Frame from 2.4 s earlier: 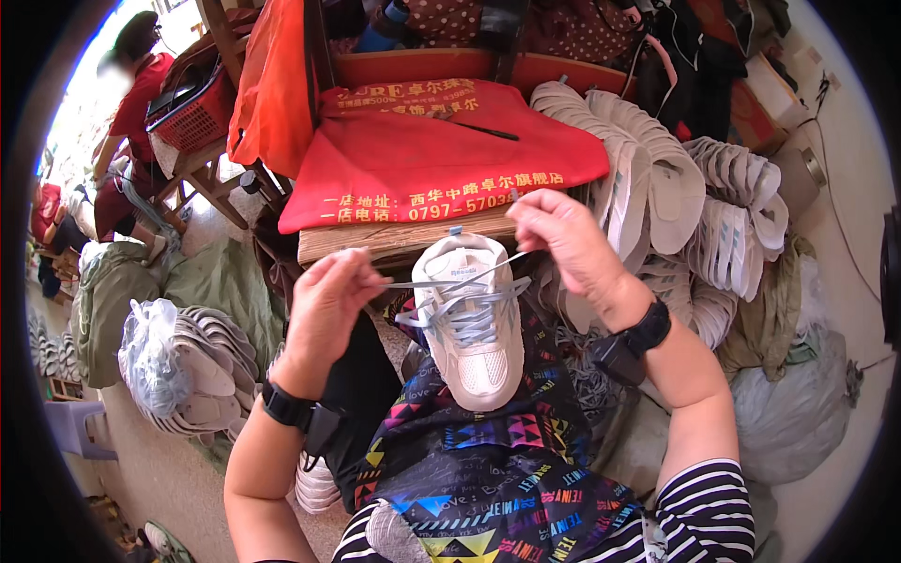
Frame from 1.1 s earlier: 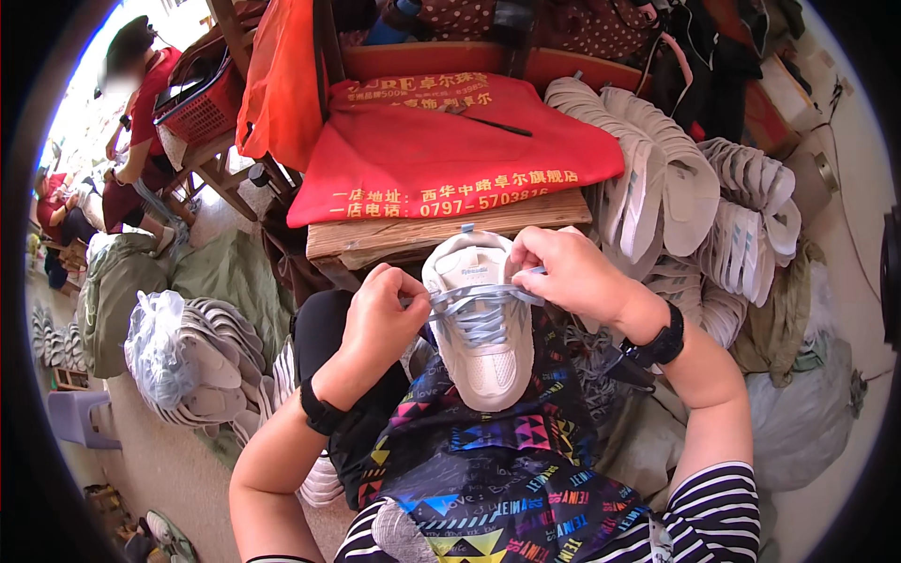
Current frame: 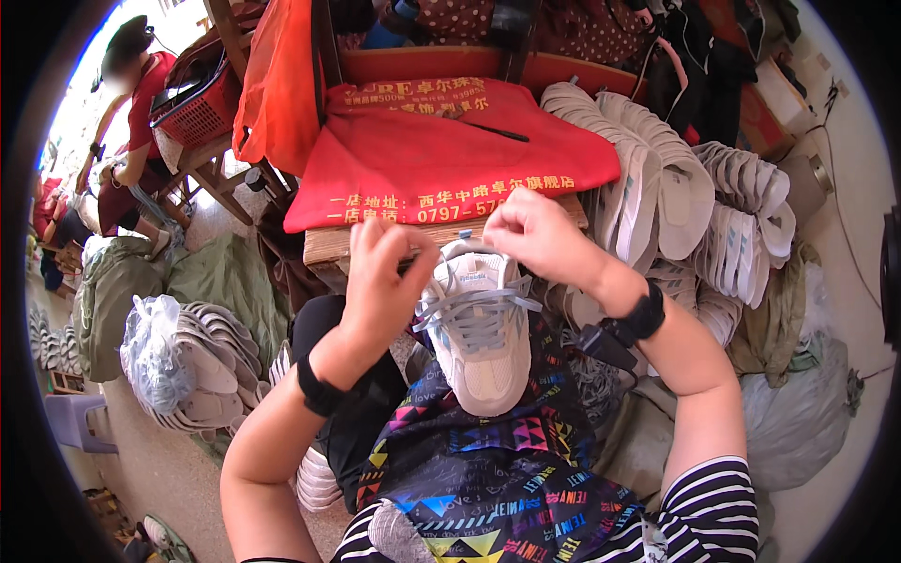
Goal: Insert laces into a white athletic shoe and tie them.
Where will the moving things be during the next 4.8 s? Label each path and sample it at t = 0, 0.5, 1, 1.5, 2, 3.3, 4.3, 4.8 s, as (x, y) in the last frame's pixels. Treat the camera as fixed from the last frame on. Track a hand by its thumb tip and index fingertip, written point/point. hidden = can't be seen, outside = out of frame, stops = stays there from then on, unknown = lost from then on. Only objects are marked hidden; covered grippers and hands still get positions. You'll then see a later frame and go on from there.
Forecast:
white athletic shoe: (477, 329) (478, 328) (475, 329) (477, 328) (478, 350) (478, 350) hidden hidden
light blue shoelace: (473, 308) (476, 309) (473, 316) (475, 318) (480, 313) (484, 347) hidden hidden
white athletic shoe: hidden hidden hidden hidden hidden (398, 298) (489, 325) (486, 324)
left hand: (431, 256)/(426, 250) (424, 307)/(419, 300) (426, 331)/(421, 322) (437, 349)/(436, 326) (408, 322)/(400, 315) (369, 367)/(408, 351) (463, 263)/(438, 225) (448, 266)/(428, 240)
right hand: (486, 247)/(494, 246) (484, 233)/(491, 230) (521, 310)/(521, 297) (526, 321)/(522, 300) (533, 308)/(535, 295) (544, 216)/(487, 253) (531, 238)/(524, 218) (507, 263)/(509, 238)

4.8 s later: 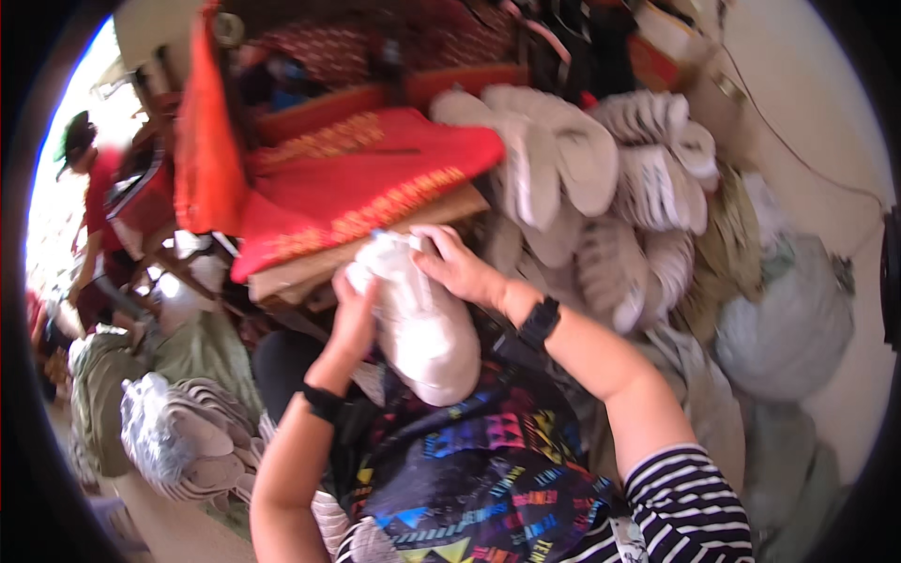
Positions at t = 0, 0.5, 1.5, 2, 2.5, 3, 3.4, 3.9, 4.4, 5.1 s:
light blue shoelace: hidden hidden (543, 284) (509, 279) (469, 280) (454, 333) (420, 316) (423, 316) (433, 304) (412, 316)
left hand: (370, 276)/(352, 262) (345, 280)/(339, 265) (340, 304)/(346, 273) (442, 374)/(447, 359) (398, 352)/(421, 366) (433, 341)/(451, 359) (404, 333)/(413, 331) (409, 342)/(412, 318) (413, 343)/(412, 320) (392, 326)/(384, 325)
right hand: (419, 257)/(418, 237) (556, 353)/(557, 356) (545, 275)/(543, 269) (538, 249)/(524, 245) (553, 215)/(537, 211) (477, 288)/(453, 274) (435, 308)/(433, 303) (436, 308)/(441, 302) (431, 306)/(437, 299) (426, 310)/(431, 304)

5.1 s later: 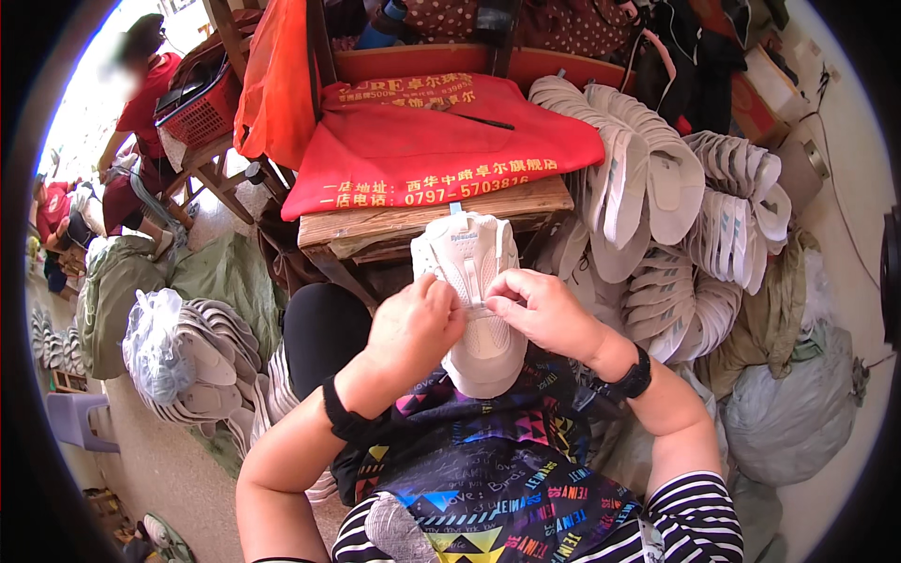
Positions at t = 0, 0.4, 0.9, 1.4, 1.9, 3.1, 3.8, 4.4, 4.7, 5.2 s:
light blue shoelace: (476, 305) (425, 307) (469, 313) (490, 313) (471, 306) (475, 313) (451, 325) (412, 355) (402, 356) (452, 304)
left hand: (451, 309)/(444, 306) (203, 319)/(197, 322) (176, 389)/(182, 388) (158, 412)/(165, 414) (343, 293)/(354, 291) (445, 316)/(447, 297) (439, 324)/(456, 301) (444, 319)/(445, 293) (439, 308)/(440, 287) (443, 304)/(431, 294)
right hand: (493, 304)/(499, 298) (559, 321)/(560, 318) (652, 316)/(645, 306) (764, 368)/(764, 377) (564, 281)/(560, 269) (505, 303)/(510, 309) (502, 311)/(496, 285) (472, 298)/(467, 292) (459, 282)/(456, 276) (461, 236)/(454, 232)

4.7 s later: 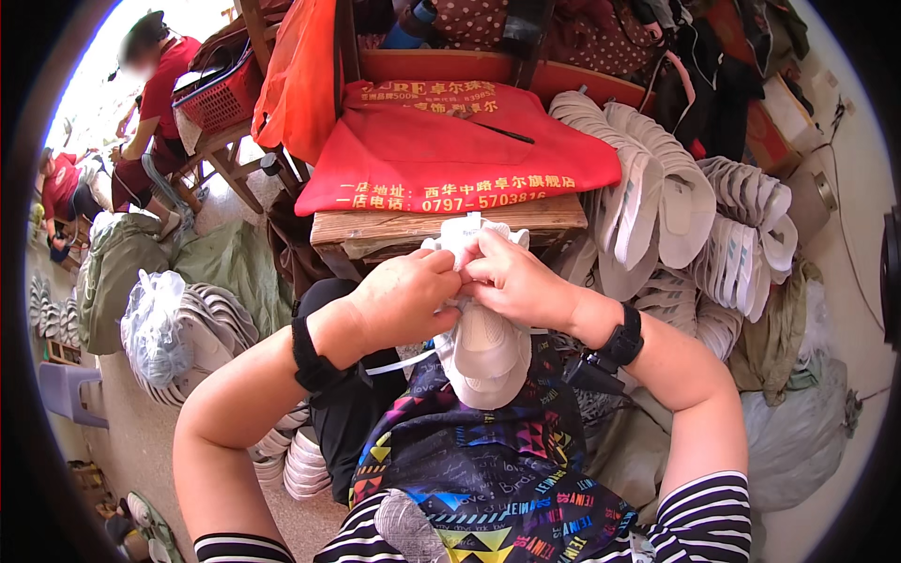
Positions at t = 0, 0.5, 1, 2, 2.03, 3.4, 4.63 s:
light blue shoelace: (408, 360) (461, 313) (484, 263) (490, 283) (490, 283) (483, 314) (610, 152)
left hand: (448, 316)/(450, 295) (452, 312)/(441, 302) (500, 286)/(502, 274) (486, 300)/(520, 240) (485, 299)/(521, 240) (480, 224)/(495, 225) (517, 290)/(536, 303)
right hand: (470, 291)/(467, 286) (475, 247)/(468, 241) (513, 307)/(507, 275) (519, 330)/(515, 308) (518, 329)/(513, 308) (516, 212)/(496, 209) unknown

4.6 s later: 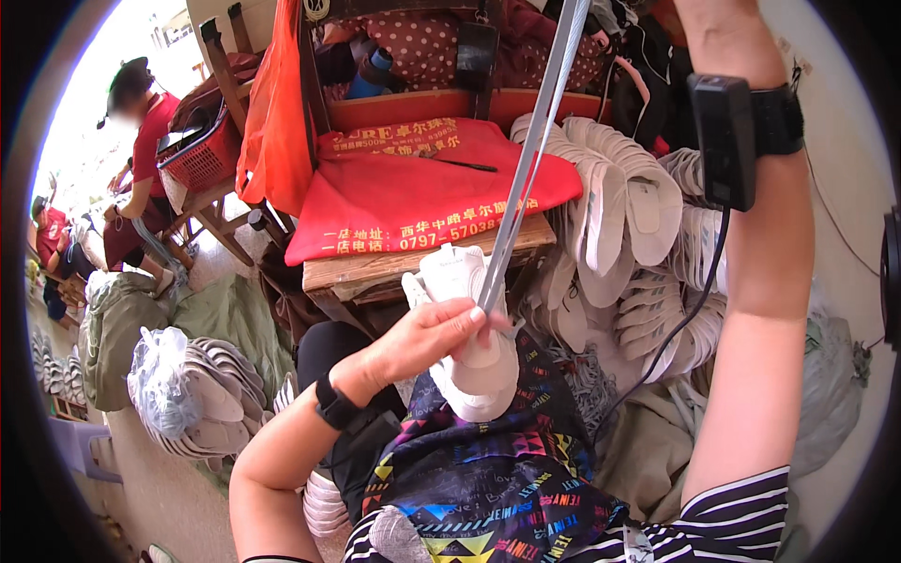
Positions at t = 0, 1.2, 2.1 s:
light blue shoelace: (524, 183) (430, 255) (465, 334)
left hand: (482, 313)/(505, 322) (347, 90)/(396, 101) (139, 367)/(135, 362)

